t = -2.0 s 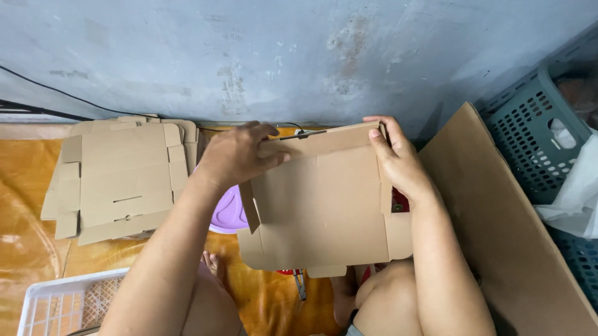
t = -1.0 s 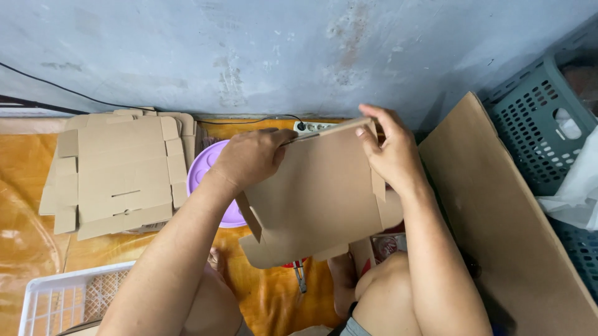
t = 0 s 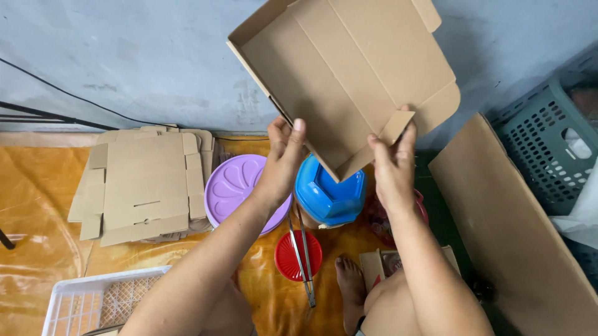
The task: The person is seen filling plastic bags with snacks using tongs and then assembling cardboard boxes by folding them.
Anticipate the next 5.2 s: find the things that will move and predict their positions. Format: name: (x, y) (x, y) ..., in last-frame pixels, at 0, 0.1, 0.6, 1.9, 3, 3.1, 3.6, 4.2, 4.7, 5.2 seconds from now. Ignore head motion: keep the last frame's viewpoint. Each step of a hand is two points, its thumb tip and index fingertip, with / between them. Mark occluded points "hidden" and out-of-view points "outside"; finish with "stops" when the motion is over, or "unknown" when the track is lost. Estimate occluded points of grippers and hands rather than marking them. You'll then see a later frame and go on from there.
brown cardboard folding box: (344, 79) (349, 79) (338, 108) (341, 115) (330, 118) (331, 117) (331, 117) (330, 126) (329, 142) (323, 142)
left hand: (290, 120)/(291, 116) (244, 107)/(276, 101) (248, 109)/(254, 87) (254, 103)/(257, 95) (249, 101)/(246, 99) (249, 100)/(248, 100) (243, 99)/(256, 104) (247, 109)/(251, 92) (241, 103)/(252, 99) (246, 110)/(250, 101)
right hand: (373, 132)/(406, 105) (396, 130)/(426, 103) (411, 131)/(407, 122) (431, 120)/(422, 126) (418, 123)/(412, 135) (416, 123)/(409, 135) (414, 122)/(411, 133) (406, 132)/(410, 126) (415, 126)/(406, 124) (407, 128)/(403, 121)

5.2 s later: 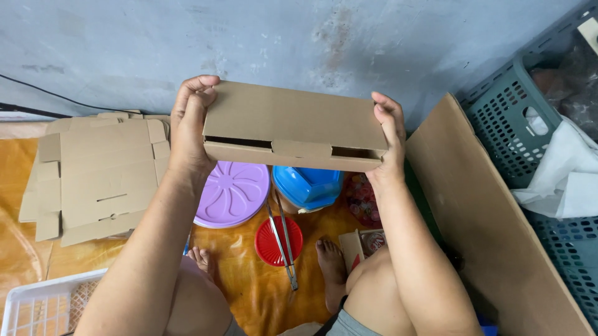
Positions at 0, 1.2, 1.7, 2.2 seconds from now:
left hand: (208, 92)/(211, 82) (214, 96)/(218, 94) (204, 92)/(208, 97) (212, 96)/(224, 108)
right hand: (380, 106)/(376, 99) (390, 99)/(368, 93) (339, 125)/(355, 92) (350, 116)/(355, 110)

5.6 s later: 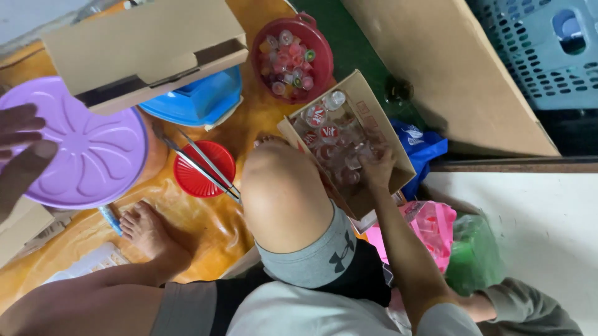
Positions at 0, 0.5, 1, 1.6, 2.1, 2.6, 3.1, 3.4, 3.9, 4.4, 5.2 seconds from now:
clear Vit water cup: (365, 154) (211, 103) outside outside outside outside (12, 132) (32, 146) outside outside outside
left hand: (51, 147)/(30, 106) (147, 198)/(54, 74) outside outside outside (6, 135)/outside outside outside outside outside outside
right hand: (362, 157)/(377, 150) (227, 131)/(254, 23) (2, 144)/outside outside outside (6, 118)/outside (29, 72)/outside (35, 88)/(4, 53) (0, 99)/outside outside (24, 96)/outside

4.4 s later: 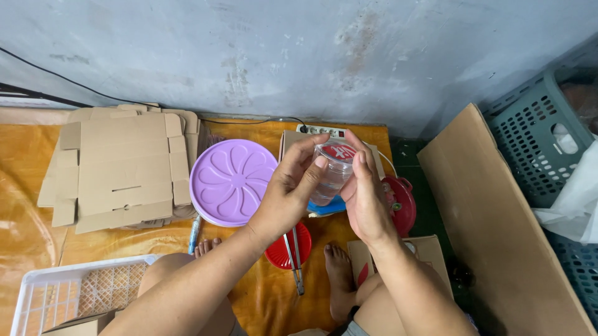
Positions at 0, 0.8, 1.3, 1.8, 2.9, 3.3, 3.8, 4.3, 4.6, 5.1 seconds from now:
clear Vit water cup: (333, 171) (333, 166) (351, 178) (342, 169) (347, 170) (348, 170) stops
left hand: (325, 162)/(331, 133) (336, 177)/(322, 130) (350, 215)/(331, 137) (358, 205)/(320, 130) (351, 181)/(339, 135) (353, 184)/(340, 134) (346, 180)/(343, 134) (345, 181)/(343, 143) (349, 187)/(345, 142) (345, 186)/(345, 140)
right hand: (362, 154)/(350, 127) (364, 165)/(372, 127) (365, 201)/(387, 130) (372, 185)/(366, 136) (377, 174)/(342, 153) (378, 173)/(345, 155) (385, 177)/(364, 139) (375, 178)/(369, 137) (373, 180)/(367, 140) (384, 176)/(375, 131)

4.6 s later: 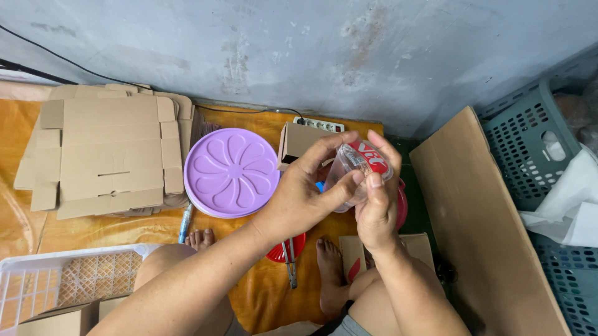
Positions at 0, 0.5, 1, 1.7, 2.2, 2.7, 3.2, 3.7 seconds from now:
clear Vit water cup: (356, 173) (356, 169) (349, 171) (335, 178) (337, 178) (338, 172) (345, 164) (341, 170)
left hand: (355, 183)/(353, 137) (353, 182)/(354, 135) (341, 163)/(347, 135) (332, 146)/(333, 145) (345, 161)/(339, 142) (340, 158)/(338, 136) (328, 146)/(335, 121) (344, 158)/(343, 132)
right hand: (378, 177)/(371, 137) (391, 173)/(380, 127) (384, 171)/(373, 129) (359, 163)/(356, 143) (360, 159)/(360, 150) (353, 167)/(364, 128) (358, 163)/(367, 127) (381, 152)/(359, 129)

